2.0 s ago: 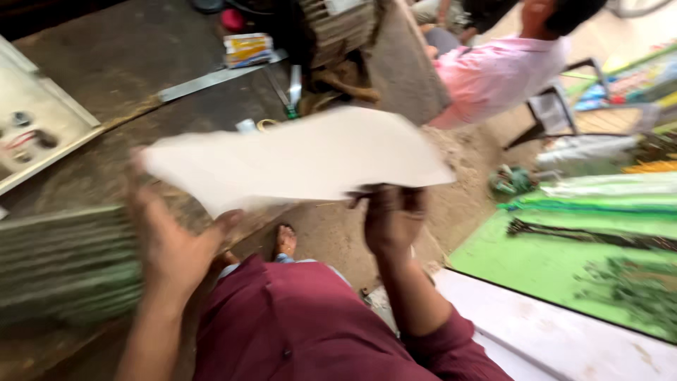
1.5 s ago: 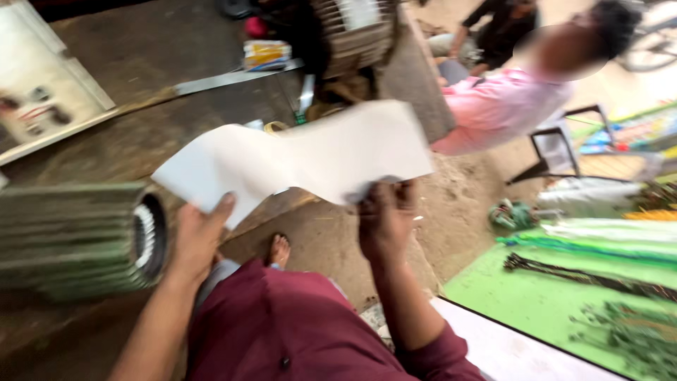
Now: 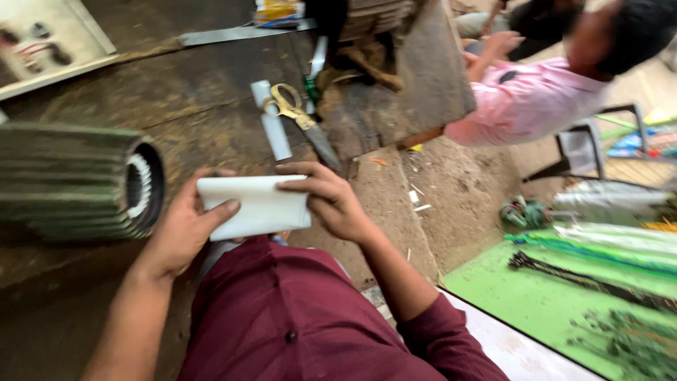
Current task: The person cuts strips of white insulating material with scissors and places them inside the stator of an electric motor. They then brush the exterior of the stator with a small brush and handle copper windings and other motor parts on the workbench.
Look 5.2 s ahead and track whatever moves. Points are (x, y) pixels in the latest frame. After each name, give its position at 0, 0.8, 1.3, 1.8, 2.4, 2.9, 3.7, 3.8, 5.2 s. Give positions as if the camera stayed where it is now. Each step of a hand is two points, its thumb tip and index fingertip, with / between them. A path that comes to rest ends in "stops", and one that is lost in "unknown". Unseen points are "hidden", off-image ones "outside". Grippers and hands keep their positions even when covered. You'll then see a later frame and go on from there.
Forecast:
white insulating sheet: (254, 205) (174, 188) (164, 178) hidden hidden hidden hidden hidden hidden
green finned motor stator: (76, 182) (76, 182) (76, 182) (53, 184) (58, 186) (58, 188) (79, 201) (98, 197) (475, 64)
left hand: (237, 204)/(234, 178) (154, 268)/(148, 256) (50, 272)/(50, 261) outside outside outside (1, 189)/(9, 208) (28, 189)/(30, 208) (529, 93)/(506, 77)
right hand: (304, 204)/(280, 186) (180, 186)/(170, 164) (172, 153)/(178, 140) (176, 171)/(171, 178) (105, 174)/(139, 184) (112, 171)/(115, 188) (158, 174)/(135, 192) (183, 168)/(160, 182) (536, 53)/(484, 51)

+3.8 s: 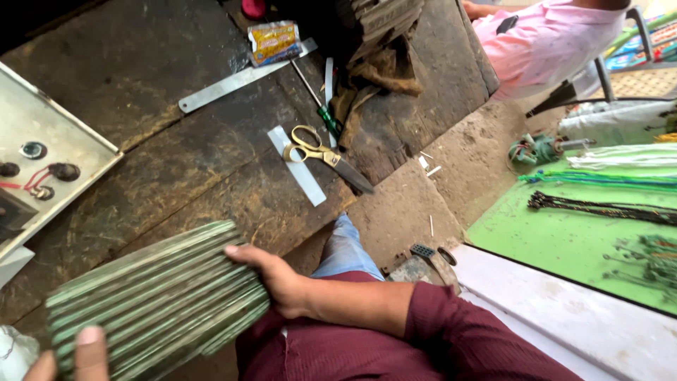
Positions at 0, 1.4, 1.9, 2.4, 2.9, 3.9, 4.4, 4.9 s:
green finned motor stator: (159, 302) (504, 71) (510, 66) (505, 64) (484, 69) (488, 73) stops
left hand: (87, 314)/(94, 327) (587, 92)/(553, 73) (578, 50)/(568, 2) (573, 62)/(581, 7) (254, 249)/(230, 237) (262, 51)/(237, 17) (284, 11)/outside outside
right hand: (232, 249)/(212, 267) (582, 37)/(516, 39) (582, 57)/(526, 46) (555, 52)/(523, 46) (567, 26)/(549, 21) (540, 48)/(540, 43) (540, 56)/(538, 54) (536, 53)/(536, 53)

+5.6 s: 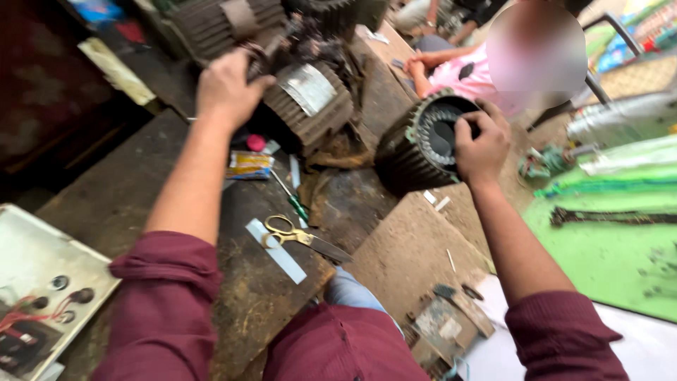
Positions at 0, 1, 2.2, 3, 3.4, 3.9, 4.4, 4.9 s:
bundle of old copper windings: (291, 48) (286, 44) (267, 229) (326, 206) (335, 196) (355, 173) (347, 183) (347, 183)
left hand: (278, 76)/(256, 47) (278, 80)/(251, 47) (226, 265)/(242, 241) (302, 253)/(310, 210) (324, 231)/(325, 200) (354, 208)/(342, 179) (317, 178)/(305, 169) (240, 116)/(220, 86)
right hand: (462, 122)/(464, 120) (460, 122)/(462, 122) (305, 226)/(296, 207) (355, 212)/(346, 201) (366, 202)/(357, 191) (368, 187)/(361, 176) (374, 192)/(376, 160) (417, 119)/(426, 97)

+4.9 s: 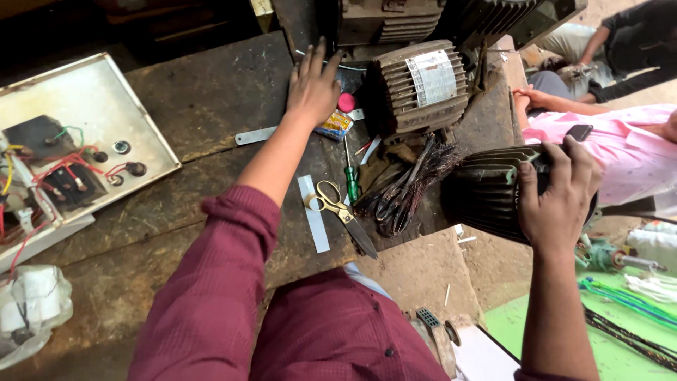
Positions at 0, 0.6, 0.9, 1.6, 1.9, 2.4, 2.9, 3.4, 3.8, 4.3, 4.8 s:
long green-handled screwdriver: (349, 169) (349, 169) (349, 169) (349, 169) (349, 169) (335, 142) (314, 114) (245, 138) (397, 220) (421, 166) (390, 159)
steel ruler: (277, 131) (295, 129) (295, 126) (303, 129) stops
small yellow packet: (335, 125) (336, 166) (324, 156) stops
left hand: (346, 76)/(343, 37) (364, 117)/(352, 81) (348, 93)/(343, 63) (335, 95)/(342, 82) (334, 97)/(335, 82) (352, 187)/(358, 187) (345, 185)/(349, 189) (272, 196)/(285, 191) (369, 296)/(366, 309) (381, 194)/(375, 179) (351, 98)/(341, 80)

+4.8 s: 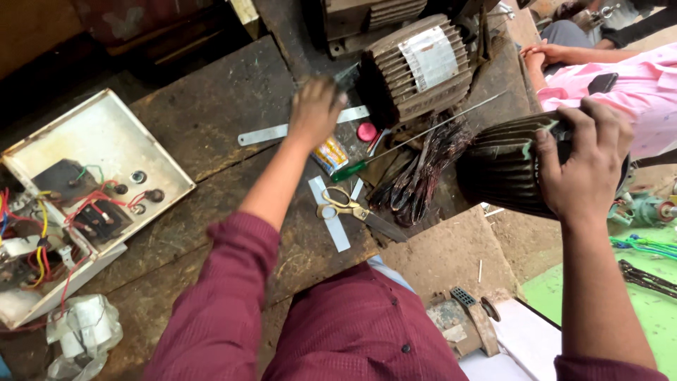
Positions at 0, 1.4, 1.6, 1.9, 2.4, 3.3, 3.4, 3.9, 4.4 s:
green finned motor stator: (524, 166) (527, 160) (526, 160) (511, 171) (514, 157) (509, 152) (510, 152) (523, 152) (531, 155)
rusty brown finned motor stator: (372, 21) hidden (301, 99) (263, 154) (227, 251) (178, 301) (178, 299) (180, 294) (180, 294)
right hand: (541, 134)/(564, 111) (556, 144)/(569, 125) (551, 137)/(567, 116) (537, 128)/(516, 113) (543, 109)/(518, 109) (537, 111)/(523, 111) (537, 112)/(523, 113) (578, 136)/(573, 127) (357, 279)/(353, 265)

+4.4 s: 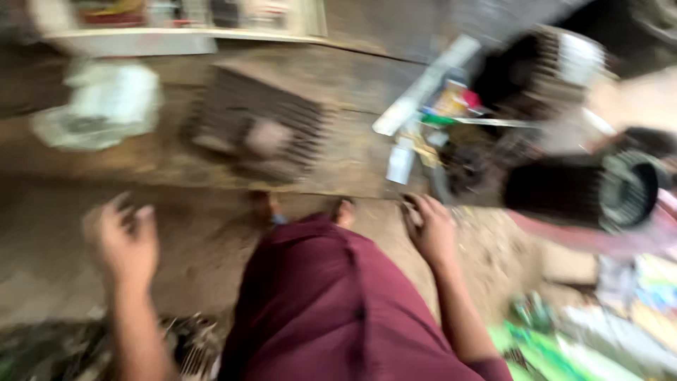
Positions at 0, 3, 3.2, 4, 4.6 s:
rusty brown finned motor stator: (262, 122) hidden hidden (285, 138) (285, 137)
small brush: hidden (446, 224) (414, 207) (346, 174) (340, 189)
right hand: (407, 209)/(410, 195) (439, 226)/(440, 215) (405, 211)/(413, 200) (339, 171)/(338, 163) (340, 186)/(336, 172)

